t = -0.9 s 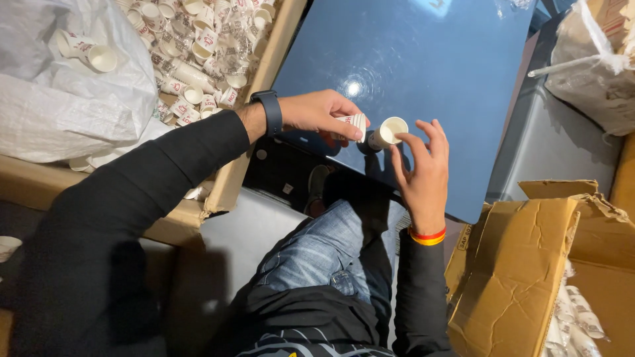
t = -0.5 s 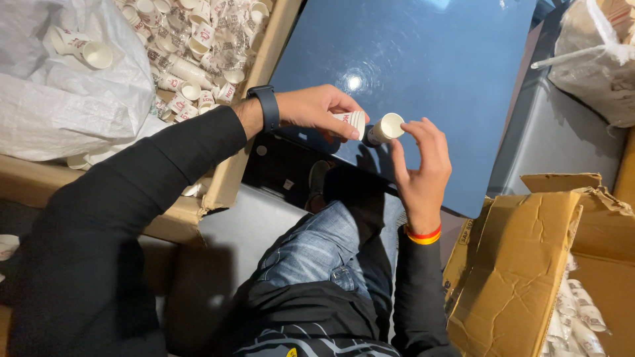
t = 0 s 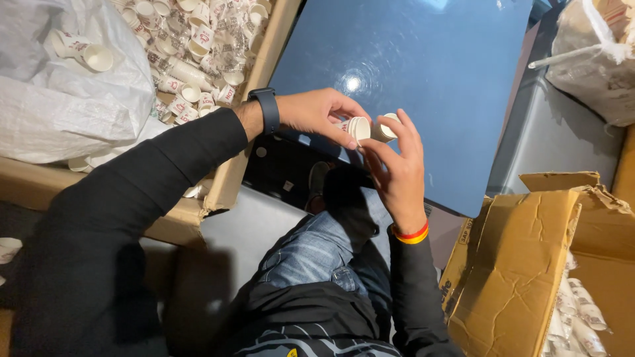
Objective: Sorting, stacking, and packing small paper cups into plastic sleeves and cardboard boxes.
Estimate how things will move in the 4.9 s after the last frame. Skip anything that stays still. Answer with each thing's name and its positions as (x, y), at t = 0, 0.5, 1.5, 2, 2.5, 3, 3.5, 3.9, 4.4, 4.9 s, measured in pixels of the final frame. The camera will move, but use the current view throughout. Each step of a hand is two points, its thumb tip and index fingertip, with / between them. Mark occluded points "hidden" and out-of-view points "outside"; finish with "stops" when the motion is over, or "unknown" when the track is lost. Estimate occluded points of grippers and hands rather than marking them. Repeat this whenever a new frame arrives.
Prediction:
white paper cup with red print: (361, 129) (405, 119) hidden hidden hidden hidden hidden hidden hidden hidden
white paper cup with red print: hidden hidden hidden (361, 136) (399, 113) (388, 120) stops
left hand: (351, 148)/(371, 129) (353, 136)/(367, 119) (349, 140)/(367, 117) (344, 149)/(374, 113) (187, 47)/(183, 26) (200, 113)/(190, 85) (184, 121)/(185, 113) (202, 110)/(194, 89) (208, 95)/(202, 90) (220, 70)/(200, 69)
right hand: (363, 151)/(366, 141) (412, 134)/(414, 125) (410, 129)/(413, 122) (363, 152)/(370, 140) (390, 132)/(398, 115) (413, 136)/(426, 129) (406, 140)/(417, 135) (406, 141)/(417, 137) (403, 144)/(412, 139) (406, 145)/(414, 142)

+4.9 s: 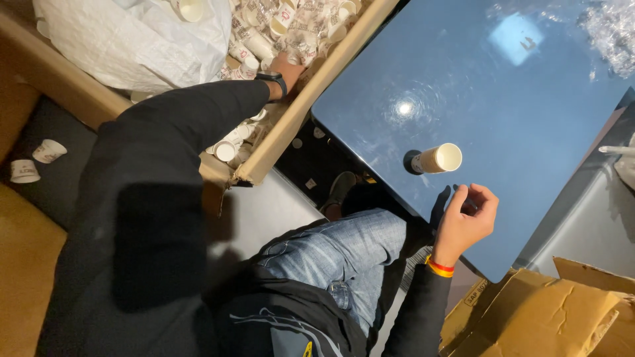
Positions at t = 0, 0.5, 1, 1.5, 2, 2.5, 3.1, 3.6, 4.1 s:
longer stack of white paper cups: hidden hidden (345, 6) (434, 129) (416, 179) (421, 192) (399, 176) stops
white paper cup with red print: hidden hidden hidden (429, 164) (422, 202) hidden hidden hidden hidden
white paper cup with red print: hidden hidden hidden hidden hidden hidden (501, 166) (469, 167) (469, 167)
left hand: (303, 64)/(285, 57) (277, 52)/(274, 44) (342, 20)/(355, 2) (437, 125)/(453, 119) (409, 181)/(440, 164) (445, 175)/(445, 187) (428, 171)/(430, 177) (421, 170)/(438, 160) (421, 176)/(436, 156)
right hand: (464, 187)/(473, 187) (466, 186)/(469, 188) (441, 203)/(453, 205) (414, 168)/(447, 157) (404, 192)/(435, 180) (414, 190)/(448, 181) (497, 188)/(504, 179) (427, 195)/(438, 183) (491, 181)/(502, 175)

